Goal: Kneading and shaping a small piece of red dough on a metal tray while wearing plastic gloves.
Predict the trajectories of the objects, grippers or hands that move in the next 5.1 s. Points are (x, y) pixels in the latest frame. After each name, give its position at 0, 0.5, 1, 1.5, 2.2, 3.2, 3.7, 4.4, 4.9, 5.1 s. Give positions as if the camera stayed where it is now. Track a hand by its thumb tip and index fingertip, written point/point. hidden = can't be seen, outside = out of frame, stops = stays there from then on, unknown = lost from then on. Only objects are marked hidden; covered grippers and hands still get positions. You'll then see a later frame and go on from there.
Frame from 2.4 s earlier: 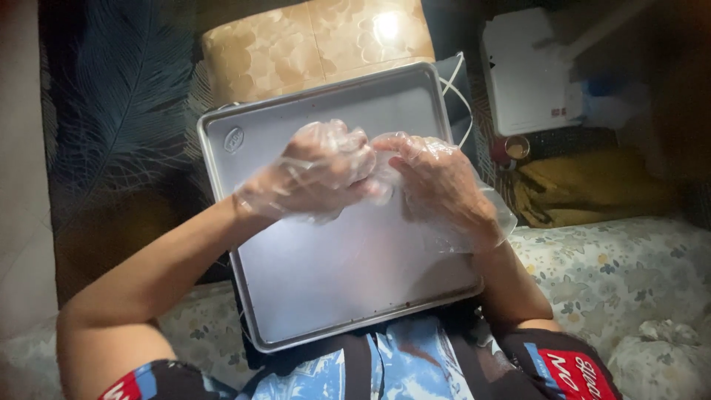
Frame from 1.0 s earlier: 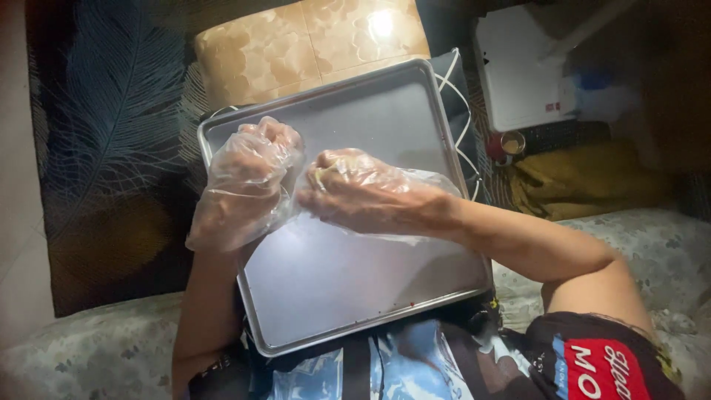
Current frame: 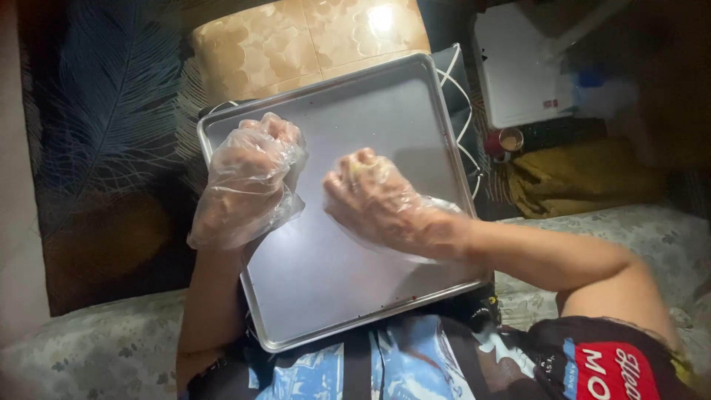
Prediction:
red dough: hidden (328, 176) (331, 185) (333, 194) hidden hidden hidden (340, 207) (328, 195) (322, 191)
left hand: (244, 130)/(252, 135) (236, 126)/(248, 129) (234, 133)/(248, 135) (238, 137)/(252, 137) (243, 147)/(255, 144) (247, 134)/(252, 134) (247, 137)/(250, 136) (244, 132)/(248, 132) stops
right hand: (335, 204)/(338, 186) (328, 233)/(345, 208) (302, 209)/(308, 190) (326, 244)/(336, 215) (302, 232)/(316, 208) (338, 210)/(322, 202) (305, 196)/(310, 184) (332, 256)/(335, 232) (291, 238)/(312, 212) (327, 266)/(320, 228)

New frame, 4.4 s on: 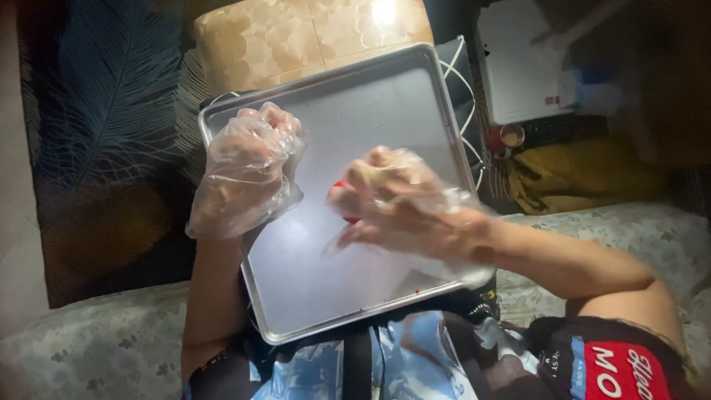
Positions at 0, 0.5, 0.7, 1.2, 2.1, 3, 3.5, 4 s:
red dough: (347, 201) (335, 189) (329, 184) hidden hidden hidden (362, 199) hidden
left hand: (251, 126)/(255, 125) (252, 124)/(255, 123) (252, 124)/(255, 122) (254, 126)/(257, 124) (256, 119)/(257, 117) (255, 119)/(257, 119) (253, 112)/(255, 112) (259, 120)/(262, 122)
right hand: (337, 250)/(341, 226) (296, 232)/(318, 206) (333, 259)/(326, 221) (306, 231)/(319, 212) (304, 236)/(310, 208) (320, 204)/(331, 197) (352, 216)/(363, 215) (337, 169)/(357, 179)

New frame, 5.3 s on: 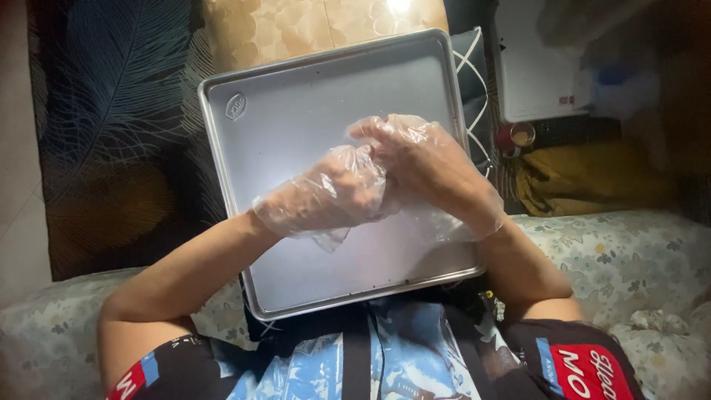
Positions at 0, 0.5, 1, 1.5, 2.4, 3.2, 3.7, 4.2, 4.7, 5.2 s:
red dough: hidden (350, 162) (348, 160) (346, 158) hidden hidden hidden (355, 137) (361, 165) (356, 160)
left hand: (386, 198)/(392, 191) (356, 195)/(350, 192) (365, 156)/(345, 161) (364, 179)/(338, 157) (384, 170)/(355, 161) (378, 180)/(361, 158) (398, 169)/(390, 153) (369, 167)/(359, 167) (399, 154)/(365, 149) (375, 149)/(362, 143)
right hand: (380, 161)/(357, 145) (382, 155)/(365, 141) (373, 160)/(349, 129) (379, 154)/(354, 129) (379, 147)/(363, 134) (378, 146)/(373, 140) (389, 146)/(380, 145) (380, 144)/(372, 141) (382, 150)/(373, 140) (388, 147)/(369, 137)

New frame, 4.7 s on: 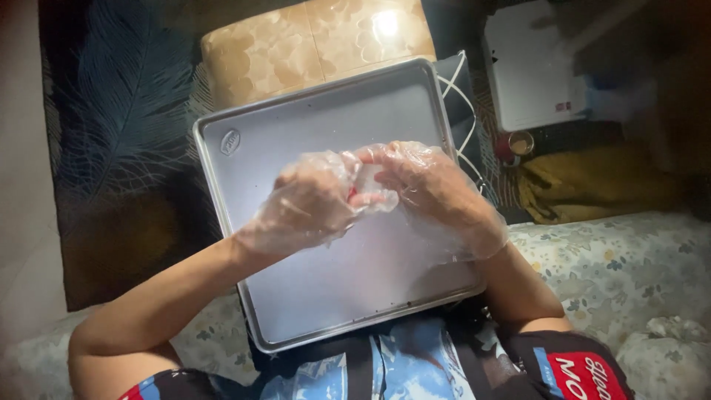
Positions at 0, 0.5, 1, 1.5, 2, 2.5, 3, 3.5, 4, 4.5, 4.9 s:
left hand: (388, 183)/(356, 179) (366, 178)/(354, 171) (349, 204)/(338, 198) (385, 179)/(370, 175) (387, 194)/(360, 184) (374, 199)/(354, 167) (352, 158)/(372, 162) (338, 188)/(335, 192) (387, 184)/(367, 185) (353, 216)/(378, 191) (371, 190)/(363, 192)
right hand: (374, 177)/(365, 167) (380, 173)/(361, 165) (375, 177)/(358, 158) (384, 179)/(372, 164) (369, 176)/(362, 169) (364, 182)/(361, 177) (375, 179)/(362, 171) (380, 174)/(348, 167) (363, 206)/(347, 168) (370, 189)/(351, 161) (363, 185)/(346, 165)

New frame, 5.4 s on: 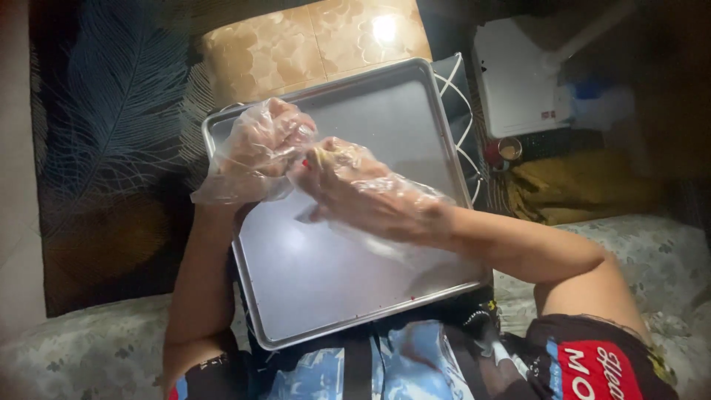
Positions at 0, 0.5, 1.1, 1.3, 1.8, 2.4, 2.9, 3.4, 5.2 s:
red dough: (308, 163) (335, 171) (337, 169) (338, 168) (341, 165) hidden hidden hidden hidden
left hand: (229, 168)/(270, 141) (225, 168)/(279, 127) (223, 165)/(279, 128) (223, 159)/(279, 122) (221, 154)/(276, 120) (227, 155)/(283, 125) (232, 158)/(284, 127) (226, 172)/(269, 134) (281, 184)/(314, 141)
right hand: (305, 215)/(293, 173) (312, 200)/(333, 185) (376, 218)/(355, 181) (333, 209)/(352, 185) (344, 213)/(346, 185) (305, 202)/(330, 187) (334, 233)/(345, 206) (321, 207)/(342, 193) (352, 158)/(367, 161)

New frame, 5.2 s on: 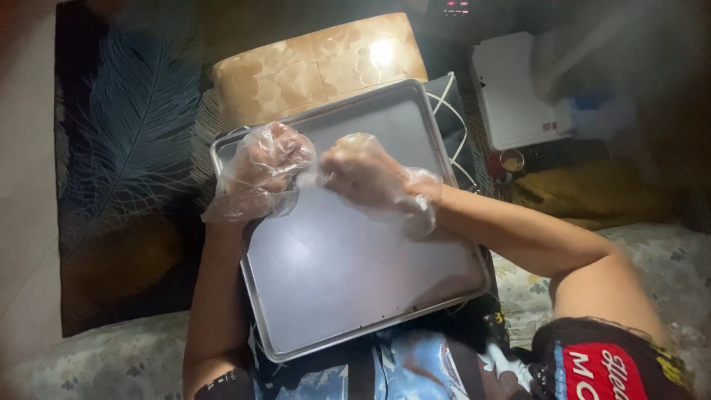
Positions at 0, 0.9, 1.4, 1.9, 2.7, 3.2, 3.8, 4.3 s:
left hand: (274, 202)/(306, 161) (308, 207)/(320, 163) (317, 208)/(322, 165) (332, 202)/(331, 162) (344, 195)/(340, 158) (344, 189)/(340, 156) (344, 191)/(340, 159) (432, 259)/(437, 243)
right hand: (341, 175)/(357, 178) (334, 182)/(344, 177) (334, 264)/(330, 218) (314, 200)/(309, 201) (312, 191)/(335, 195) (334, 240)/(345, 215) (362, 200)/(348, 186) (381, 128)/(343, 97)

